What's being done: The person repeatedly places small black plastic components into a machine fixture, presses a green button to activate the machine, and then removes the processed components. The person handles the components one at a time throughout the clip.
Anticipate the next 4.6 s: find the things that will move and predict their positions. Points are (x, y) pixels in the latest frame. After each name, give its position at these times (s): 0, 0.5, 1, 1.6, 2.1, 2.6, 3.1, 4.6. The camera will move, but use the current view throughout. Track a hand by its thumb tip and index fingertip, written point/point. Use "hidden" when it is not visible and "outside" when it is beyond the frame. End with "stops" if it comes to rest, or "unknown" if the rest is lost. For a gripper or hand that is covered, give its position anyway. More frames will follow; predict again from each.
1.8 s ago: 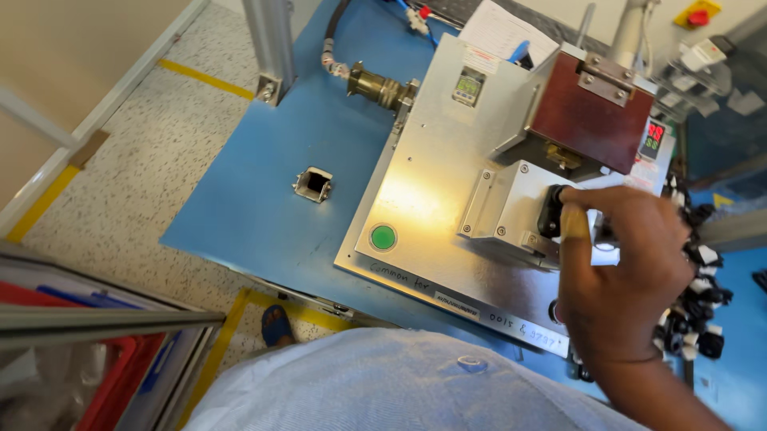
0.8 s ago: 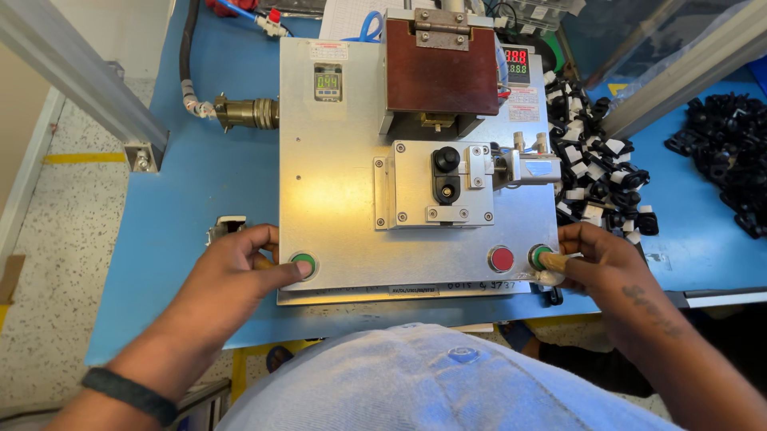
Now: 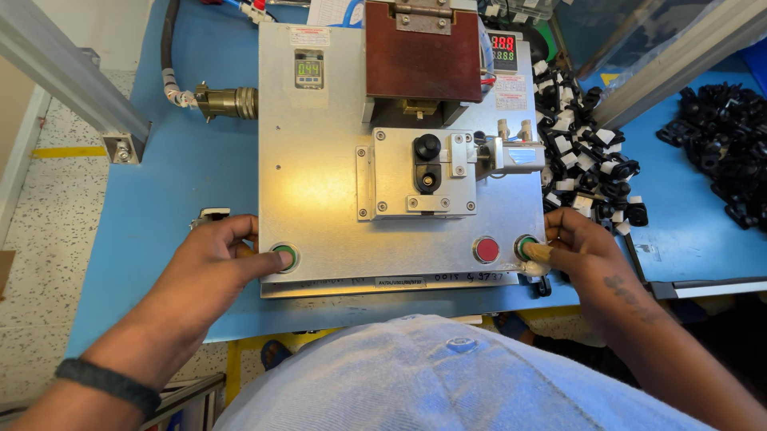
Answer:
small black plastic component: (427, 164) (427, 164) (427, 164) (416, 169) (224, 201) (230, 270) (236, 272) (239, 257)
small black plastic component: hidden hidden hidden (580, 141) (439, 170) (491, 148) (477, 196) (411, 169)
left hand: (294, 253)/(292, 243) (300, 254)/(293, 247) (293, 239)/(266, 219) (444, 155)/(427, 138) (225, 178)/(204, 180) (249, 256)/(258, 257) (283, 267)/(277, 262) (283, 264)/(280, 255)
right hand: (528, 246)/(524, 235) (529, 244)/(531, 240) (533, 184)/(526, 179) (595, 157)/(591, 131) (429, 165)/(420, 135) (500, 168)/(493, 134) (485, 206)/(478, 173) (428, 198)/(425, 139)

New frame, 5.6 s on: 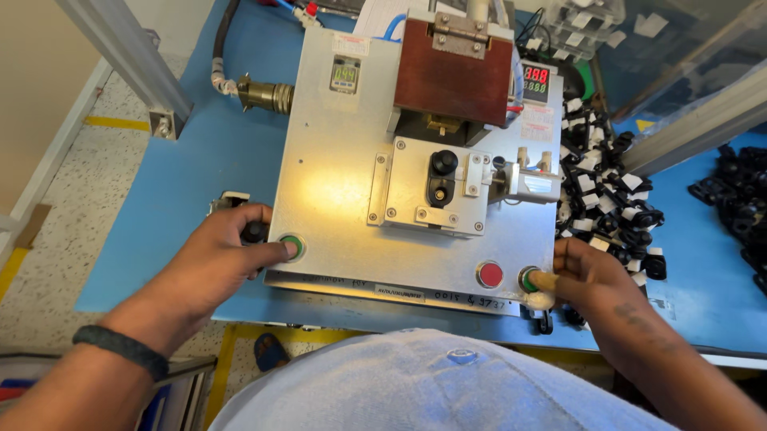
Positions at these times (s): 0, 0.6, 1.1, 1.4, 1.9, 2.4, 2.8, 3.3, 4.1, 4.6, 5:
small black plastic component: (254, 232) (210, 243) (214, 234) (233, 234) (248, 236) (254, 239) (252, 246) (295, 200) (250, 88) (170, 243) (231, 230)
small black plastic component: (442, 178) (442, 174) (445, 180) (444, 177) (440, 181) (440, 181) (440, 181) (440, 181) (305, 102) (211, 244) (253, 231)
small black plastic component: hidden hidden hidden hidden hidden hidden hidden (554, 252) (455, 186) (443, 188) (438, 182)
left hand: (296, 246)/(294, 239) (246, 233)/(250, 239) (248, 233)/(253, 235) (267, 229)/(272, 237) (292, 246)/(290, 235) (296, 249)/(296, 243) (293, 251)/(291, 239) (347, 205)/(330, 179) (307, 84)/(297, 81) (217, 232)/(213, 225) (293, 245)/(279, 237)
right hand: (528, 275)/(529, 262) (420, 178)/(423, 156) (449, 169)/(443, 168) (448, 164)/(441, 162) (537, 242)/(555, 228) (532, 284)/(532, 275) (527, 282)/(526, 273) (545, 269)/(540, 248) (438, 169)/(447, 151) (425, 169)/(430, 157) (536, 259)/(553, 237)

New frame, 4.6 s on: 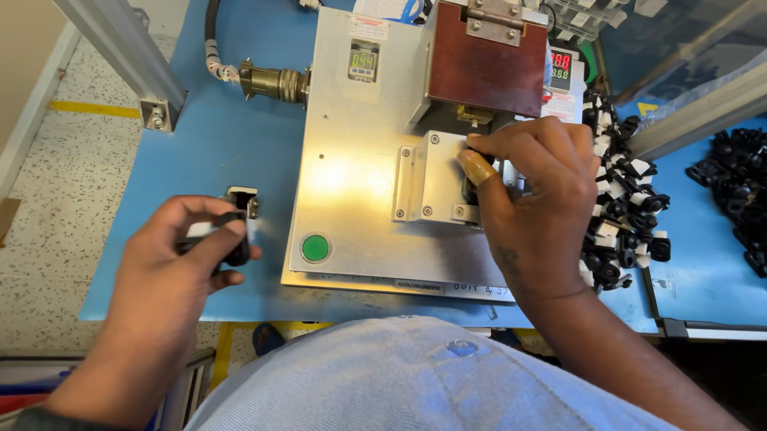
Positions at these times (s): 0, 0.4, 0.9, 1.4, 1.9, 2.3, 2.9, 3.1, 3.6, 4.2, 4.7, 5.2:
small black plastic component: (195, 239) (256, 224) (257, 226) (191, 244) (214, 240) (255, 230) (266, 225) (264, 229) (263, 230) (426, 161) hidden hidden
small black plastic component: (234, 238) (275, 224) (273, 227) (229, 226) (254, 228) (287, 229) (289, 225) (280, 230) (276, 227) (434, 158) hidden hidden
small black plastic component: (475, 175) (469, 169) (469, 169) (470, 168) (478, 166) (481, 168) (480, 172) (480, 172) (480, 172) (469, 178) (318, 118) (278, 222)
small black plastic component: hidden hidden hidden hidden hidden hidden hidden hidden hidden (623, 167) (481, 168) (480, 170)
left hand: (243, 226)/(237, 219) (321, 237)/(303, 230) (317, 245)/(294, 232) (249, 225)/(239, 219) (269, 228)/(266, 222) (314, 239)/(308, 239) (329, 237)/(313, 231) (327, 245)/(309, 245) (320, 247)/(304, 236) (475, 178)/(463, 146) (337, 107)/(322, 97) (313, 236)/(299, 225)
right hand: (465, 156)/(473, 144) (565, 244)/(580, 222) (554, 264)/(563, 248) (458, 175)/(465, 150) (479, 158)/(486, 160) (494, 145)/(494, 153) (564, 263)/(570, 252) (555, 266)/(553, 259) (568, 252)/(566, 242) (662, 174)/(661, 154) (478, 162)/(480, 139) (480, 166)/(486, 131)

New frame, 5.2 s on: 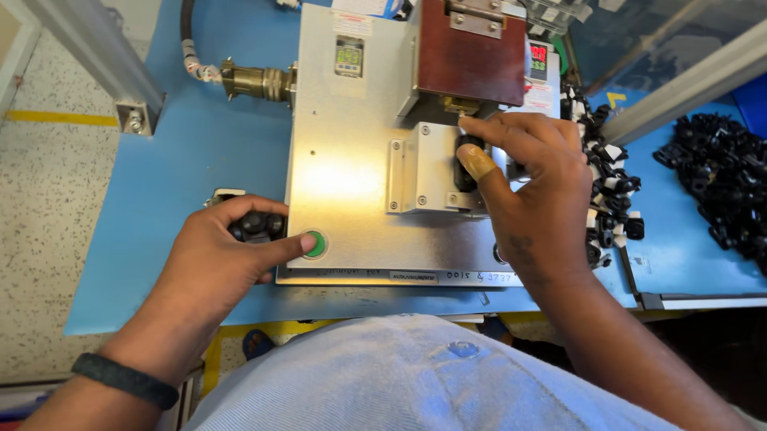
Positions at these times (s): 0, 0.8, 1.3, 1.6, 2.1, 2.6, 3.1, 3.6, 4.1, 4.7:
small black plastic component: (274, 225) (273, 233) (240, 240) (248, 243) (280, 233) (284, 237) (280, 238) (279, 231) (279, 239) (280, 218)
small black plastic component: (467, 163) (445, 168) (457, 158) (468, 166) (465, 163) (458, 170) stops
small black plastic component: hidden hidden hidden hidden hidden hidden hidden hidden (610, 164) (554, 263)
left hand: (312, 237)/(297, 226) (308, 245)/(290, 231) (246, 223)/(238, 227) (258, 232)/(255, 227) (310, 240)/(291, 236) (318, 245)/(284, 248) (319, 250)/(286, 254) (312, 250)/(279, 244) (310, 251)/(285, 246) (317, 228)/(287, 218)
right hand: (473, 159)/(476, 124) (549, 245)/(561, 207) (449, 179)/(459, 152) (469, 162)/(469, 157) (481, 158)/(477, 158) (536, 207)/(560, 181) (536, 253)/(529, 247) (563, 210)/(560, 199) (604, 186)/(613, 167) (564, 286)/(548, 261)

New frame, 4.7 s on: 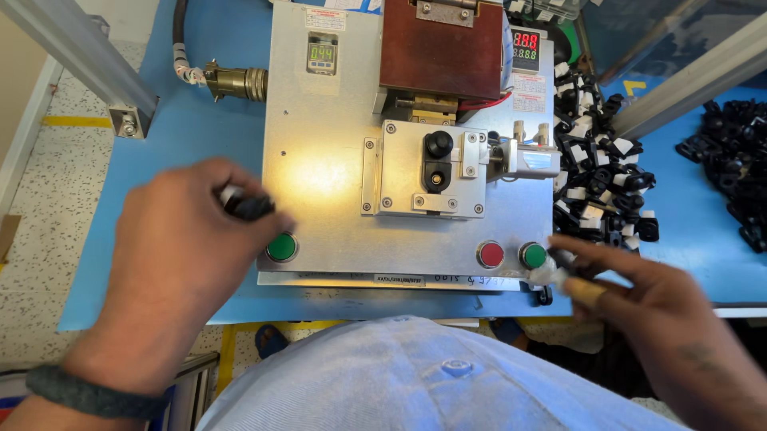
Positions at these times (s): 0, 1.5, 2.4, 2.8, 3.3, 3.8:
small black plastic component: (437, 162) (250, 272) (297, 290) (289, 299) (290, 307) (293, 309)
small black plastic component: (560, 263) (456, 157) (451, 161) (451, 150) stops
left hand: (292, 218)/(263, 207) (242, 275)/(233, 250) (297, 307)/(285, 284) (288, 314)/(283, 290) (296, 318)/(290, 292) (303, 317)/(296, 294)
right hand: (566, 289)/(551, 261) (445, 146)/(443, 121) (449, 204)/(440, 174) (458, 210)/(447, 170) (551, 267)/(555, 229) (548, 271)/(551, 248)

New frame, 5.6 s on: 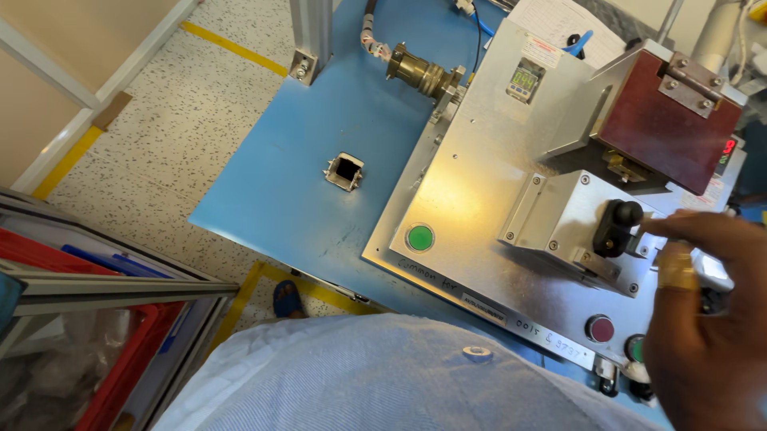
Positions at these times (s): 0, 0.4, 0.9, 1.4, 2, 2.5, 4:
small black plastic component: (617, 227) (621, 248) (630, 241) (630, 241) (630, 241) (630, 241) (372, 224)
left hand: (72, 257)/(58, 243) (318, 226)/(319, 195) (445, 244)/(426, 229) (436, 248)/(422, 233) (431, 245)/(420, 231) (510, 215)/(501, 179) (416, 239)/(412, 237)
right hand: (666, 265)/(657, 251) (658, 269)/(656, 251) (648, 367)/(640, 360) (642, 353)/(633, 350) (642, 358)/(637, 356) (749, 345)/(746, 318) (624, 236)/(637, 208)

